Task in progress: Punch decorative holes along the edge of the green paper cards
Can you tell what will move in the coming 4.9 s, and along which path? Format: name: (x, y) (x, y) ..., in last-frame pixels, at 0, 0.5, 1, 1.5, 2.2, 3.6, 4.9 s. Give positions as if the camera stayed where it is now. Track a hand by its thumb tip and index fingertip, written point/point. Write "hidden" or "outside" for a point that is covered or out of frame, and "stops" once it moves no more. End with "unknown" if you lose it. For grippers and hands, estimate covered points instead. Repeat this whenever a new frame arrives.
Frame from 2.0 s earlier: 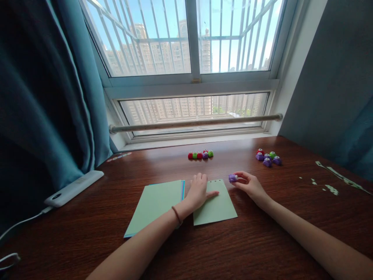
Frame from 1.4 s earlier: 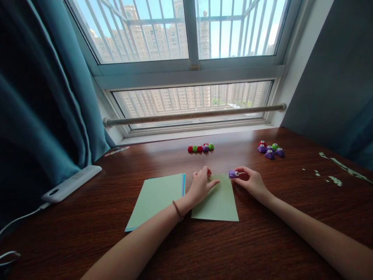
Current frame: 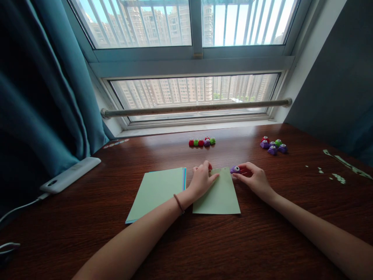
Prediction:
green paper card with punched holes: (217, 193) (217, 193) (215, 196) (216, 197) stops
purple craft punch: (235, 170) (235, 169) (235, 170) (234, 171) (234, 171) (228, 181) (228, 179)
left hand: (218, 174)/(212, 171) (219, 174)/(213, 171) (219, 174)/(215, 174) (219, 175)/(214, 175) (219, 174)/(215, 175) (220, 181)/(213, 173) (236, 214)/(225, 185)
right hand: (234, 174)/(237, 170) (235, 174)/(236, 169) (235, 173)/(235, 170) (235, 175)/(234, 170) (234, 174)/(234, 171) (231, 184)/(228, 177) (230, 182)/(228, 176)

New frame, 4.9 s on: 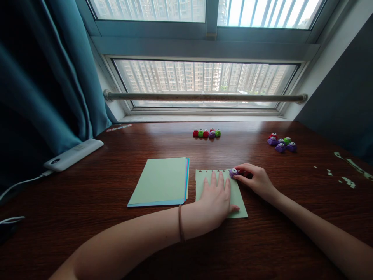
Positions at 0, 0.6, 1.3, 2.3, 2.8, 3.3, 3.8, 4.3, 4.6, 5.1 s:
purple craft punch: (233, 173) (237, 174) hidden (245, 171) (284, 165) (288, 155) (291, 148) stops
purple craft punch: (212, 135) (212, 135) (212, 135) (212, 135) (212, 135) (212, 135) (212, 135) (209, 136) (218, 143) (242, 161)
left hand: (239, 208)/(229, 179) (234, 186)/(235, 166) (228, 180)/(239, 171) (231, 186)/(231, 166) (230, 186)/(234, 168) (230, 185)/(235, 169) (230, 184)/(228, 175) (229, 184)/(227, 175) (229, 184)/(227, 174) (230, 183)/(226, 170)
right hand: (236, 176)/(233, 169) (236, 179)/(232, 169) (236, 181)/(231, 175) (244, 174)/(241, 168) (274, 165)/(273, 164) unknown

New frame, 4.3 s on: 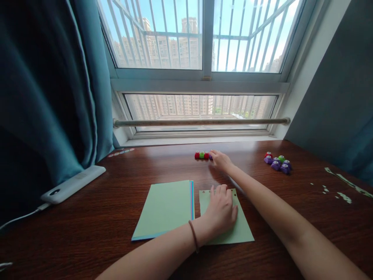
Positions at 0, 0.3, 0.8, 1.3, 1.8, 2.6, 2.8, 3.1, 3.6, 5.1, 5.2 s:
green paper card with punched holes: (225, 215) (224, 215) (224, 216) (227, 218) (226, 222) (222, 222) (223, 223) (222, 224) (223, 220) (224, 223) (224, 223)
purple craft punch: (210, 157) (220, 164) (245, 182) (248, 189) (244, 195) (241, 202) (241, 202) (240, 203) (240, 202) hidden hidden
left hand: (236, 206)/(233, 197) (236, 206)/(232, 195) (237, 204)/(231, 191) (231, 195)/(234, 191) (227, 187)/(228, 184) (226, 190)/(228, 188) (226, 191)/(228, 190) (226, 192)/(228, 187) (243, 236)/(233, 210) (239, 214)/(244, 205) (239, 213)/(243, 208)
right hand: (215, 158)/(211, 156) (213, 160)/(211, 158) (248, 186)/(244, 175) (252, 198)/(248, 183) (248, 200)/(241, 188) (245, 208)/(239, 199) (245, 206)/(240, 199) (245, 209)/(240, 201) (245, 208)/(240, 200) (243, 211)/(240, 207) (243, 210)/(240, 208)

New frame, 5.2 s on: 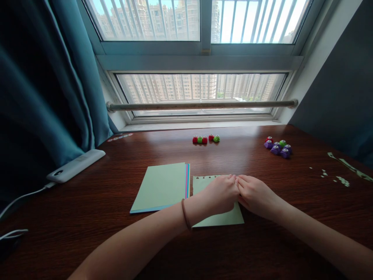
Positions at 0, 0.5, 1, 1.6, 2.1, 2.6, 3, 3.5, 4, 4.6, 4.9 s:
purple craft punch: hidden hidden hidden (236, 184) (246, 170) (245, 169) (241, 178) hidden hidden (295, 153) (293, 152)
left hand: (231, 194)/(236, 190) (231, 193)/(237, 191) (230, 194)/(238, 187) (229, 188)/(238, 177) (221, 184)/(228, 172) (217, 181)/(226, 179) (217, 179)/(222, 180) (217, 179)/(223, 180) stops
right hand: (235, 192)/(234, 189) (234, 192)/(234, 192) (234, 191)/(232, 190) (236, 188)/(233, 184) (245, 172)/(243, 173) (244, 170)/(243, 173) (239, 180)/(239, 182) unknown

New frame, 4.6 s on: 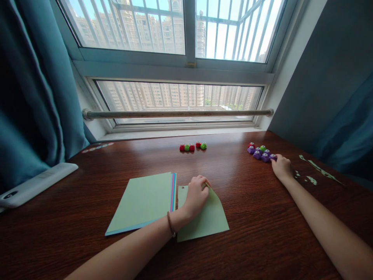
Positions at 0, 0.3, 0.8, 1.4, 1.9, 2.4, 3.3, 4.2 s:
green paper card with punched holes: (202, 213) (202, 213) (201, 212) (201, 206) (204, 207) (205, 206) (204, 205) (204, 201)
green craft punch: (203, 146) (203, 146) (203, 146) (211, 154) (223, 187) stops
left hand: (204, 188)/(210, 190) (205, 188)/(211, 190) (205, 189)/(211, 190) (204, 185)/(210, 182) (207, 183)/(209, 172) (210, 186)/(210, 171) (209, 186)/(210, 171) (216, 198)/(216, 199)
right hand: (272, 159)/(274, 156) (272, 157)/(275, 152) (211, 154)/(211, 149) (211, 156)/(210, 150) (226, 192)/(222, 184) (225, 192)/(221, 182) (225, 193)/(222, 184) (224, 194)/(221, 185)

